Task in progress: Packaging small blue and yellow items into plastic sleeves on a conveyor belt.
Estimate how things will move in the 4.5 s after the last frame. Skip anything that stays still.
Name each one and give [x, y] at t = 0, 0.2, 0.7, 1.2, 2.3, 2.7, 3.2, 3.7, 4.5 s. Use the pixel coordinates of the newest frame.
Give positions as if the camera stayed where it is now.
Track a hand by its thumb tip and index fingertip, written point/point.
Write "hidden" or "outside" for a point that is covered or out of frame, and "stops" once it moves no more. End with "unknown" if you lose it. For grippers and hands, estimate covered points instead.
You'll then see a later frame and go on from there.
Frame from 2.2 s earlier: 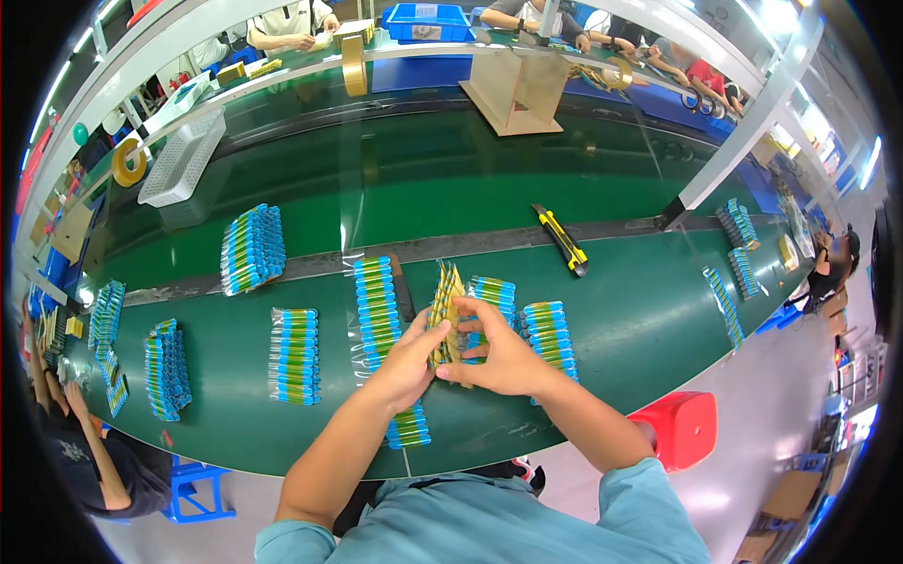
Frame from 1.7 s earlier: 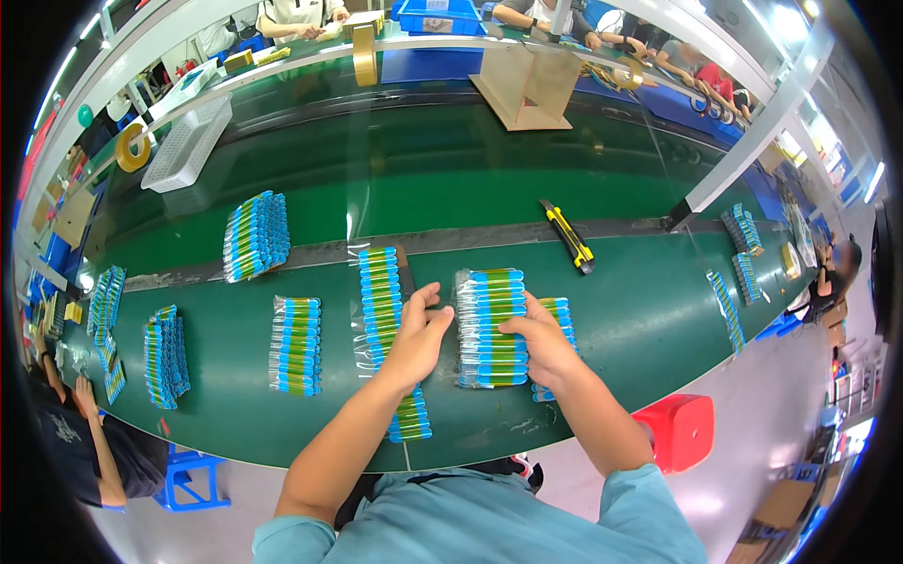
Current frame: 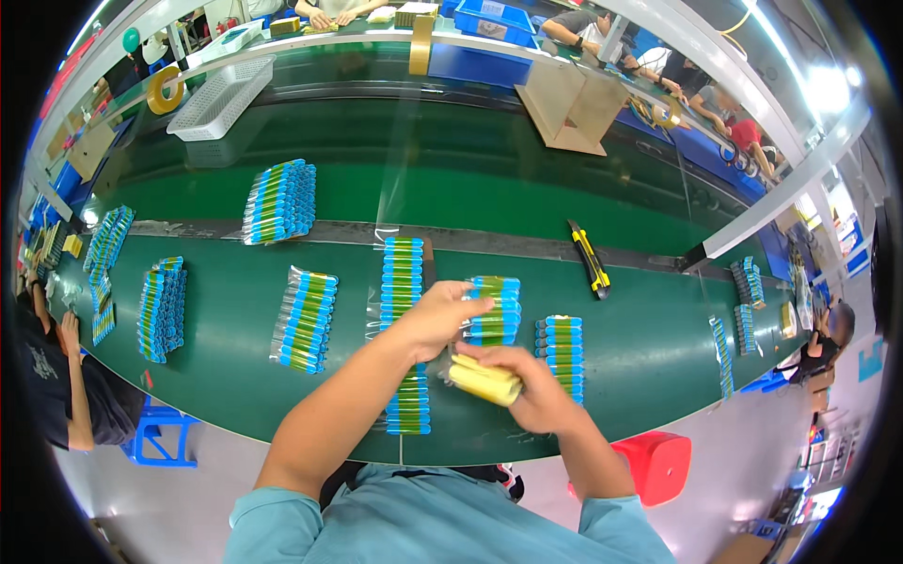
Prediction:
stack of blue and yellow sleeved strips: [484, 378] [468, 405] [601, 408] [545, 348] [517, 377] [485, 371] [460, 367] [454, 380] [419, 389]
blue and yellow sleeved strip: [492, 309] [488, 309] [478, 297] [467, 383] hidden hidden hidden hidden hidden
left hand: [501, 309]/[507, 300] [476, 281]/[483, 280] [442, 258]/[452, 257] [471, 368]/[485, 348] [514, 372]/[482, 306] [497, 374]/[483, 327] [450, 365]/[448, 338] [433, 371]/[437, 337] [413, 362]/[424, 342]
right hand: [499, 392]/[479, 362] [498, 414]/[472, 390] [597, 416]/[637, 377] [543, 363]/[554, 317] [545, 356]/[539, 330] [509, 365]/[524, 318] [466, 361]/[495, 319] [470, 359]/[494, 320] [462, 339]/[460, 318]

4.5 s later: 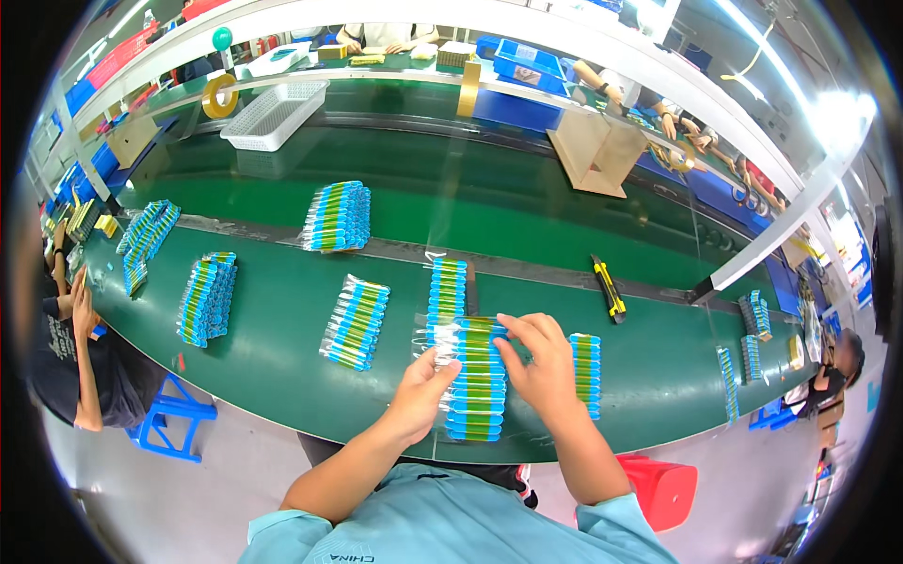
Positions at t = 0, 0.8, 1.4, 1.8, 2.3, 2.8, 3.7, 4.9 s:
stack of blue and yellow sleeved strips: [471, 376] [470, 381] [426, 364] [381, 343] [547, 276] stops
dark flat cutting blade: [473, 292] [473, 292] [473, 292] [473, 292] [473, 292] [473, 292] [514, 316] [472, 349]
left hand: [459, 362]/[467, 347] [461, 371]/[466, 354] [423, 391]/[405, 348] [378, 342]/[378, 313] [395, 354]/[393, 325] [444, 357]/[422, 303] [425, 343]/[433, 288] [433, 365]/[441, 298]
right hand: [504, 343]/[505, 324] [493, 349]/[507, 315] [436, 386]/[433, 360] [402, 350]/[399, 329] [558, 273]/[559, 267] [523, 301]/[533, 290] [509, 319]/[518, 316] [469, 362]/[472, 349]

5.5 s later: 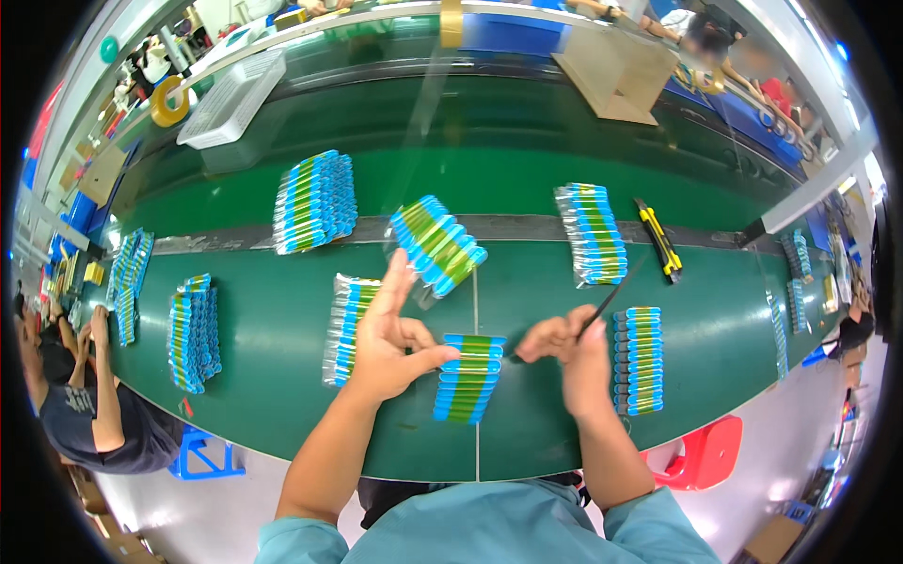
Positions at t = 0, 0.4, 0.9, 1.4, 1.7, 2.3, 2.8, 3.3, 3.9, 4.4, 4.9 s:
long taped strip of blue and yellow items: [437, 247] [463, 267] [465, 303] [497, 378] [499, 385] [493, 383] [488, 386] [489, 394] [490, 393] [485, 378] [481, 362]
short blue and yellow sleeved strip: [468, 378] [603, 350] [601, 233] hidden hidden hidden hidden hidden hidden hidden hidden
dark flat cutting blade: [595, 316] [725, 295] [658, 170] [738, 321] [717, 302] [713, 298] [746, 318] [541, 227] [526, 235] [553, 212] [471, 199]
blue and yellow sleeved strip: hidden hidden [634, 359] [678, 357] [656, 302] [658, 340] [687, 338] [490, 285] [485, 287] [488, 294] [480, 282]
left hand: [454, 359]/[409, 260] [463, 418]/[438, 276] [457, 342]/[453, 321] [491, 406]/[483, 397] [497, 404]/[510, 378] [489, 402]/[502, 365] [492, 403]/[505, 362] [489, 407]/[503, 368] [488, 409]/[501, 369] unknown
right hand: [563, 330]/[562, 328] [621, 313]/[672, 302] [628, 218]/[659, 206] [685, 333]/[706, 331] [674, 310]/[699, 296] [677, 332]/[695, 320] [696, 304]/[725, 308] [489, 260]/[520, 242] [483, 262]/[514, 242] [498, 264]/[526, 243] [481, 237]/[490, 215]

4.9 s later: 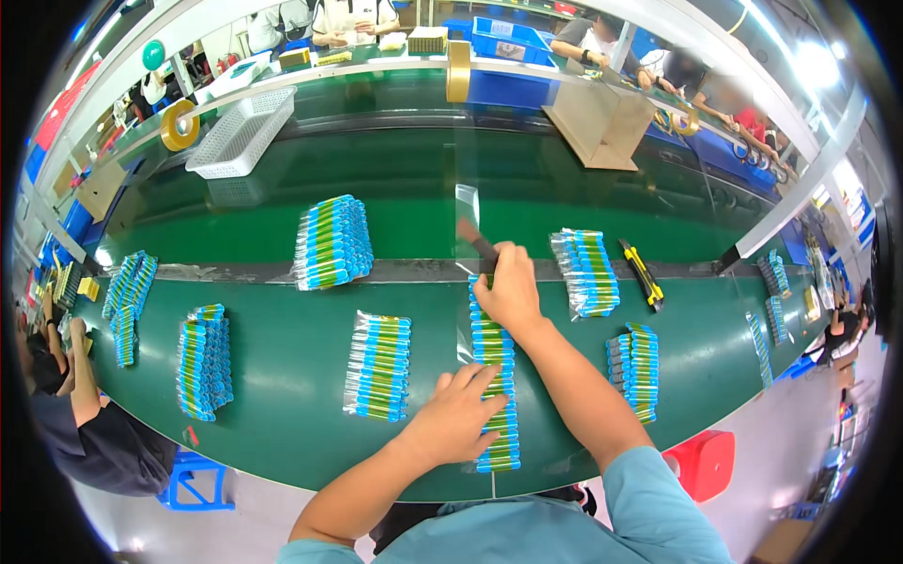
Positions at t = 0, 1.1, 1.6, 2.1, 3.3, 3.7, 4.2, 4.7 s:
long taped strip of blue and yellow items: [495, 388] [478, 425] [484, 431] [488, 424] [492, 395] [492, 395] [501, 390] [491, 385]
dark flat cutting blade: [480, 244] [724, 331] [560, 255] [532, 271] [531, 202] [597, 435] [531, 454] [528, 451]
blue and yellow sleeved strip: [639, 369] [670, 360] [503, 278] [484, 301] [489, 290] [493, 295] hidden hidden
left hand: [497, 437]/[508, 402] [491, 402]/[488, 378] [497, 400]/[498, 366] [501, 403]/[501, 369] [504, 384]/[500, 343] [490, 458]/[467, 416] [486, 478]/[475, 441] [476, 484]/[473, 437]
right hand: [488, 278]/[497, 258] [679, 347]/[696, 344] [513, 274]/[533, 265] [495, 284]/[512, 275] [532, 233]/[520, 248] [584, 435]/[592, 430] [558, 464]/[563, 456] [543, 459]/[546, 450]

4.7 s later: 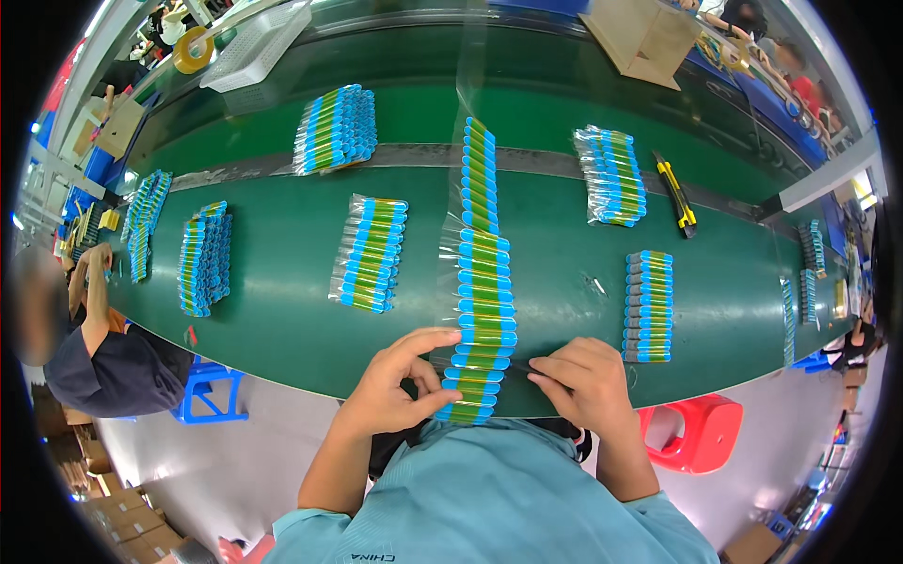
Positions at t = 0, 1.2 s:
long taped strip of blue and yellow items: [483, 279] [474, 246]
dark flat cutting blade: [519, 367] [560, 384]
left hand: [456, 396]/[458, 338] [456, 395]/[460, 314]
right hand: [535, 379]/[540, 368] [567, 393]/[574, 380]

